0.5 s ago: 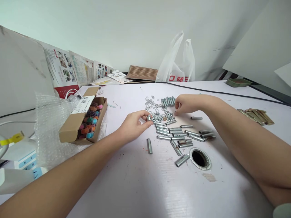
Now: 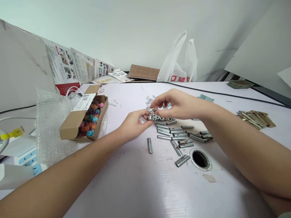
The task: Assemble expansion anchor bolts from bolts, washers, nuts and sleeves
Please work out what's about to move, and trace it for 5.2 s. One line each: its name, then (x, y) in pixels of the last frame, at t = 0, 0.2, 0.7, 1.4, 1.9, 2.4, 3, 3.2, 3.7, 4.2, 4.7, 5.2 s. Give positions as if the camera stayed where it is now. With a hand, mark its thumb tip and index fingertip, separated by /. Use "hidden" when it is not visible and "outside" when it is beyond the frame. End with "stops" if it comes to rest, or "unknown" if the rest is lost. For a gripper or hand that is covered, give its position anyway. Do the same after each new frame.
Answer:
silver anchor bolt: (150, 117) (149, 117) (149, 118) (149, 118) (151, 120) (150, 119) (149, 118) (150, 117) (194, 121) (242, 127) stops
silver anchor bolt: hidden hidden hidden hidden hidden (177, 101) (177, 101) (177, 101) (177, 101) (177, 101) (174, 100) (179, 91)
silver hex nut: (154, 111) (150, 114) (150, 115) (150, 116) hidden hidden hidden hidden hidden hidden hidden hidden
left hand: (154, 122)/(152, 120) (154, 121)/(153, 117) (155, 122)/(152, 119) (154, 122)/(153, 117) (155, 124)/(153, 118) (154, 124)/(151, 117) (155, 123)/(151, 118) (155, 123)/(150, 122) (156, 120)/(151, 117) (155, 119)/(152, 119) (152, 120)/(139, 130) (146, 110)/(144, 114)
right hand: (161, 113)/(153, 113) (156, 117)/(147, 118) (150, 125)/(149, 114) (156, 117)/(155, 119) (160, 105)/(166, 123) (160, 102)/(164, 122) (150, 117)/(146, 113) (148, 120)/(146, 118) unknown

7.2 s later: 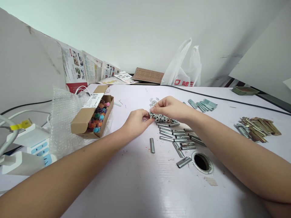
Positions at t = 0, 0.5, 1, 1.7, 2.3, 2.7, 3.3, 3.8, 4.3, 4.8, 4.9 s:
silver metal sleeve: (163, 124) (163, 124) (162, 124) (163, 125) (157, 112) (155, 112) hidden hidden hidden hidden hidden
silver flat washer: (152, 111) (170, 92) hidden hidden hidden hidden hidden hidden hidden hidden hidden
right hand: (151, 112)/(157, 116) (171, 92)/(174, 92) (165, 121)/(170, 121) (169, 126)/(164, 127) (160, 113)/(171, 116) (159, 112)/(172, 111) (151, 109)/(164, 113) (149, 113)/(161, 120) (161, 112)/(149, 108) (152, 118)/(141, 111) (152, 119)/(141, 110)

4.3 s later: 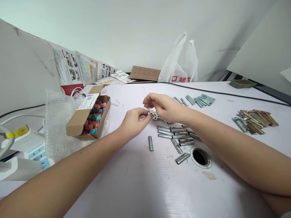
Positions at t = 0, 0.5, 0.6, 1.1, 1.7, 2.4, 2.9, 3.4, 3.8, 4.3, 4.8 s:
silver flat washer: hidden hidden hidden hidden (159, 95) (147, 110) hidden hidden hidden hidden hidden
right hand: (157, 110)/(145, 106) (149, 116)/(138, 109) (149, 117)/(137, 109) (156, 106)/(148, 96) (160, 98)/(160, 97) (148, 110)/(153, 114) (153, 111)/(155, 112) (156, 107)/(156, 106) (158, 104)/(160, 104) (167, 115)/(176, 112) (165, 112)/(175, 110)

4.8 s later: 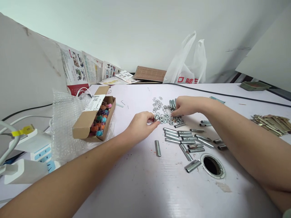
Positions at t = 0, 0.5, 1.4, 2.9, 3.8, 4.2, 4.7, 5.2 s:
silver anchor bolt: (156, 117) (156, 117) (155, 118) (156, 118) (274, 128) (261, 135) stops
silver hex nut: (172, 114) (155, 111) (155, 114) (154, 114) hidden hidden hidden hidden
left hand: (159, 121)/(156, 125) (159, 121)/(155, 125) (159, 122)/(155, 125) (159, 123)/(154, 128) (162, 122)/(159, 124) (159, 123)/(160, 125) (155, 121)/(157, 123) (153, 122)/(156, 125)
right hand: (172, 115)/(183, 113) (155, 112)/(167, 117) (160, 108)/(169, 118) (158, 112)/(156, 113) (246, 99)/(253, 104) (224, 117)/(231, 119) (207, 121)/(205, 116) (186, 104)/(191, 105)

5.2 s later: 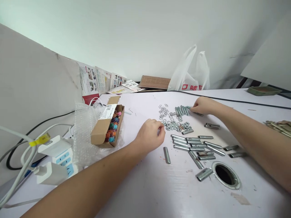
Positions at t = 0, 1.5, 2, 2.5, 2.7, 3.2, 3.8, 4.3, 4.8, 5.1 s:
silver anchor bolt: (193, 110) (161, 126) (161, 125) (161, 125) (159, 125) (162, 123) stops
silver metal sleeve: (178, 137) (176, 136) (169, 126) (165, 121) (161, 119) hidden hidden hidden hidden hidden
left hand: (161, 129)/(163, 131) (168, 131)/(165, 130) (165, 128)/(160, 135) (165, 129)/(162, 134) (165, 129)/(163, 133) (169, 126)/(164, 125) stops
right hand: (191, 110)/(197, 111) (178, 142)/(181, 139) (173, 130)/(176, 128) (163, 122)/(161, 122) (160, 126)/(162, 127) (166, 116)/(166, 117) (185, 127)/(181, 127) (179, 131)/(185, 131) (173, 119)/(181, 122) (178, 114)/(181, 114)

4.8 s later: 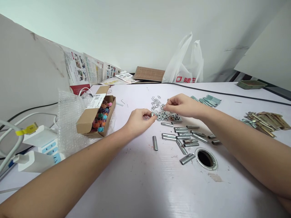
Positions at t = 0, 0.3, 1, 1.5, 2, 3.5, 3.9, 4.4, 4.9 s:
silver flat washer: hidden hidden (170, 113) (155, 108) hidden hidden hidden hidden hidden
left hand: (157, 117)/(155, 119) (157, 116)/(155, 119) (158, 117)/(154, 119) (157, 117)/(154, 119) (157, 117)/(156, 118) (157, 118)/(155, 113) stops
right hand: (163, 109)/(171, 113) (168, 105)/(171, 105) (172, 116)/(169, 116) (155, 108)/(165, 111) (163, 98)/(168, 103) (154, 107)/(160, 111) (157, 106)/(153, 103) (152, 117)/(153, 115) (151, 117)/(156, 113)

